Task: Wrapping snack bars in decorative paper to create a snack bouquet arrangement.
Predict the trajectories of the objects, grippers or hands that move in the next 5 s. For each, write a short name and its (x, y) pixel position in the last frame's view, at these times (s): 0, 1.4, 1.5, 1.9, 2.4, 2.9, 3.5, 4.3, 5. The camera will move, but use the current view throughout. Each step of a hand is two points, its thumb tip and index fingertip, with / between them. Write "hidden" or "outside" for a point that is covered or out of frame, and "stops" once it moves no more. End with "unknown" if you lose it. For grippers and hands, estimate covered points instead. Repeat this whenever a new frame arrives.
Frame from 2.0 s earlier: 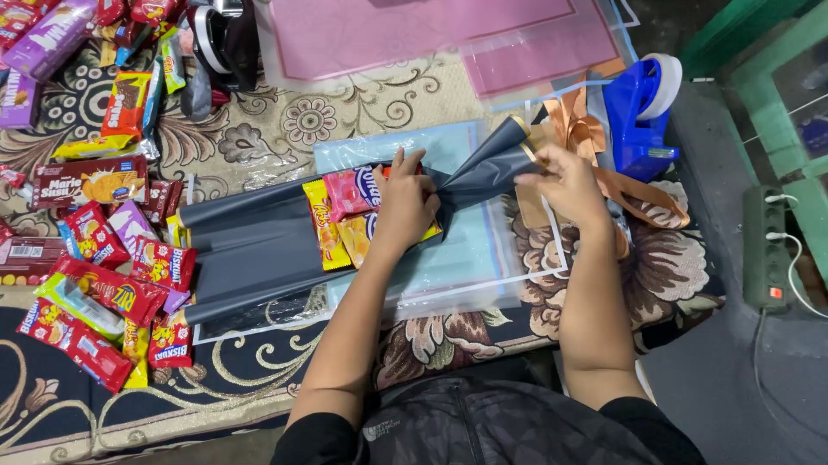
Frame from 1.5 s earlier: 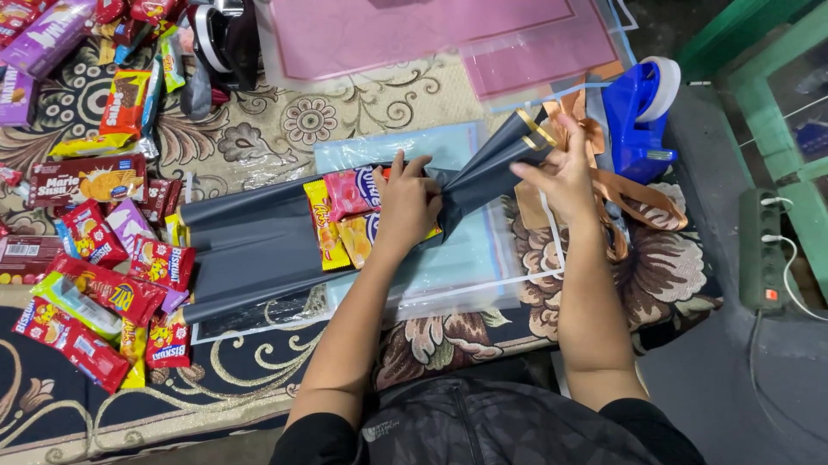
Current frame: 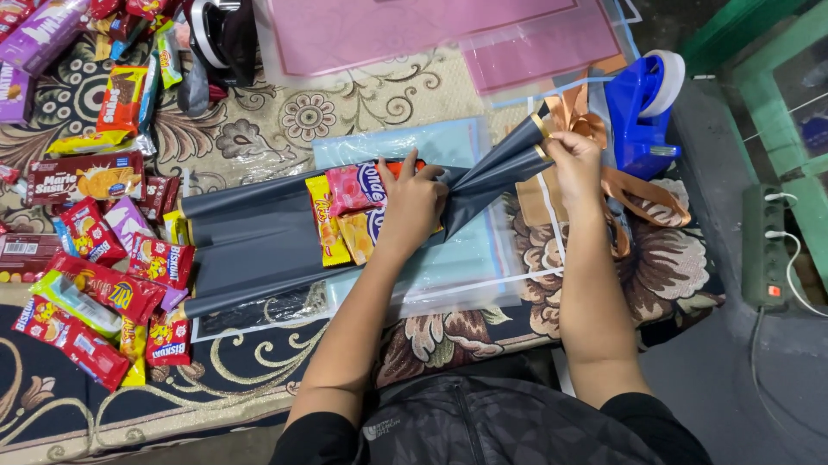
right hand: (546, 141)/(543, 137) (576, 141)/(584, 141) (504, 195)/(506, 182) (476, 197)/(457, 202) (461, 196)/(449, 197) (474, 187)/(464, 187) (451, 191)/(453, 188) (453, 189)/(449, 181) (456, 192)/(456, 181)

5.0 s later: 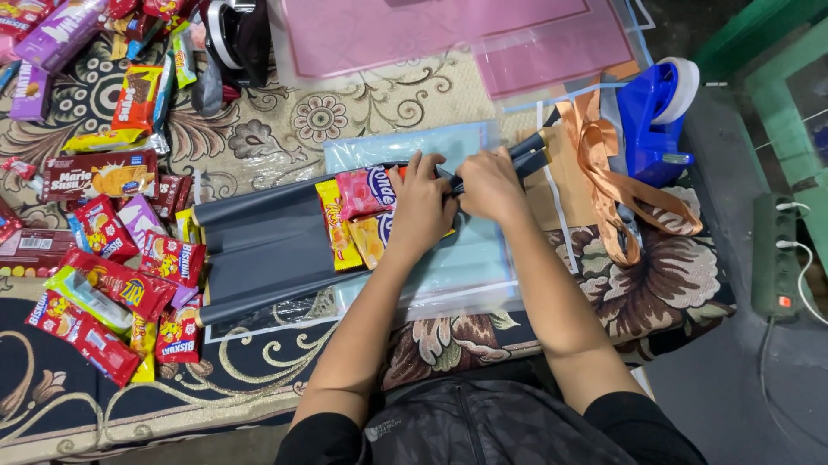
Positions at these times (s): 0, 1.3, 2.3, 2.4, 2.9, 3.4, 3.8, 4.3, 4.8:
left hand: (451, 203)/(448, 198) (406, 176)/(416, 177) (454, 214)/(450, 178) (454, 214)/(450, 181) (450, 209)/(451, 188) (450, 210)/(449, 190) (450, 211)/(451, 191) (447, 210)/(448, 195) (444, 212)/(446, 196)
right hand: (464, 195)/(465, 184) (454, 197)/(450, 193) (462, 197)/(455, 191) (464, 198)/(460, 185) (466, 196)/(464, 186) (462, 211)/(456, 185) (461, 205)/(455, 181) (519, 215)/(518, 185) (549, 196)/(537, 183)

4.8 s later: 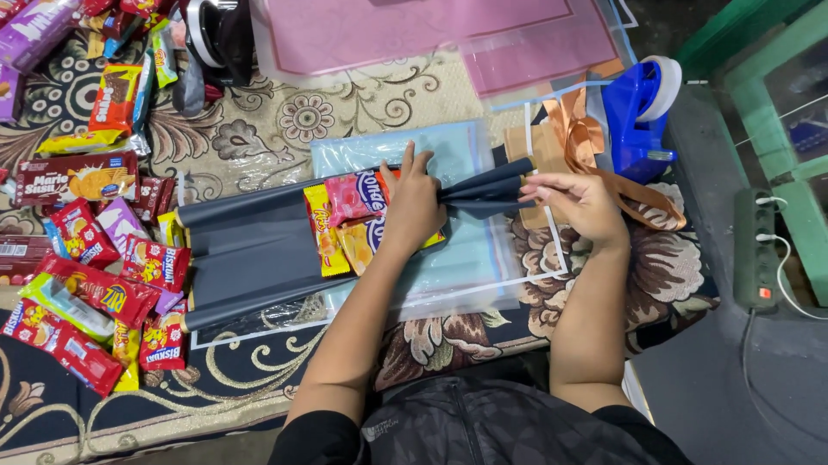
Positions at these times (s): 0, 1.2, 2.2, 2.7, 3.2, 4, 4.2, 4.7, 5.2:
right hand: (541, 192)/(529, 180) (533, 201)/(524, 190) (527, 208)/(520, 196) (538, 185)/(526, 180) (540, 185)/(536, 174) (522, 195)/(526, 191) (529, 182)/(544, 152) (462, 209)/(437, 149) (462, 219)/(458, 150)

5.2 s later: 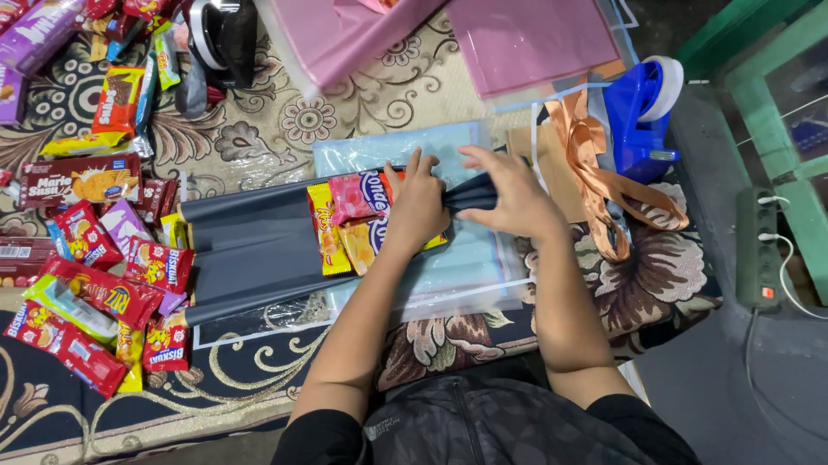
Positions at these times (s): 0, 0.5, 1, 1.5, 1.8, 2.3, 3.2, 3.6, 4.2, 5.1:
right hand: (463, 220)/(459, 150) (491, 199)/(482, 183) (519, 204)/(512, 195) (484, 218)/(484, 198) (485, 212)/(484, 200) (489, 215)/(488, 204) (536, 149)/(535, 154) (540, 157)/(548, 147) (524, 177)/(517, 172) (541, 189)/(532, 175)

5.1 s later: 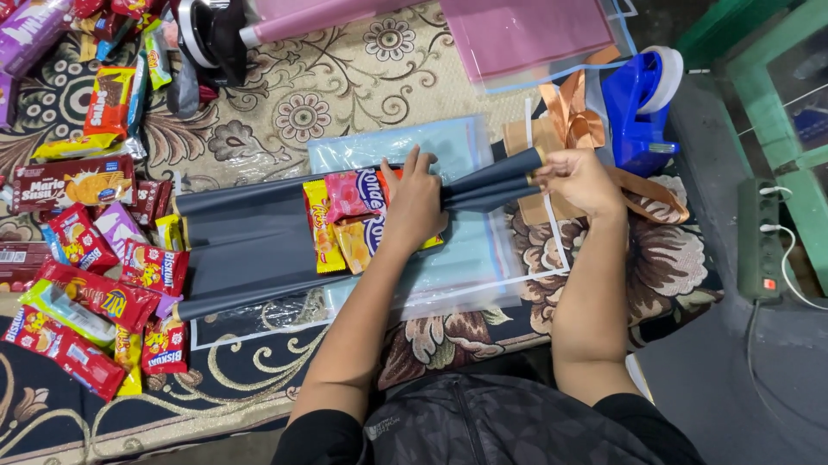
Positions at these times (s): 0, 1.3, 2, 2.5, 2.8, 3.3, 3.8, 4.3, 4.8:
right hand: (540, 183)/(531, 169) (531, 201)/(521, 182) (470, 220)/(462, 176) (452, 216)/(433, 168) (455, 205)/(434, 167) (454, 209)/(437, 169) (457, 207)/(435, 169) (450, 210)/(433, 170) (453, 212)/(429, 164)

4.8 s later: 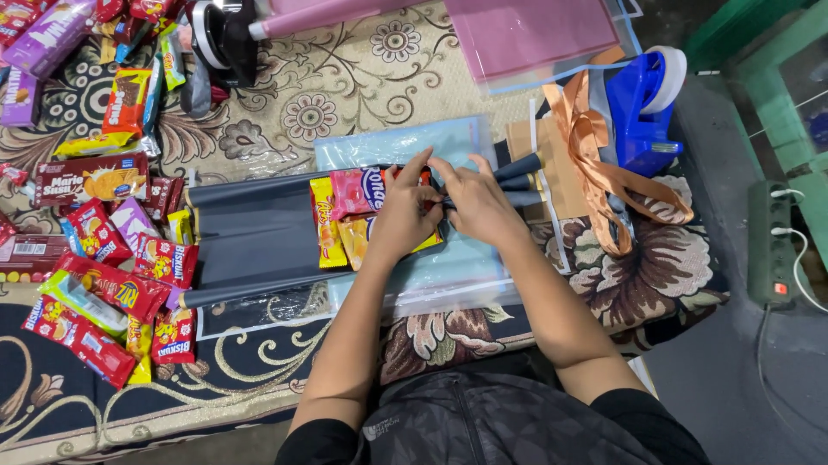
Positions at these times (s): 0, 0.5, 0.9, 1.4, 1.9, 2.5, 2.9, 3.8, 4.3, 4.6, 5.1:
right hand: (454, 210)/(429, 162) (628, 171)/(607, 175) (496, 215)/(500, 190) (512, 219)/(525, 230) (536, 202)/(556, 164) (672, 133)/(673, 135) (663, 133)/(667, 137) (671, 161)/(670, 170) (664, 183)/(659, 181) (652, 180)/(650, 187) (642, 188)/(645, 195)

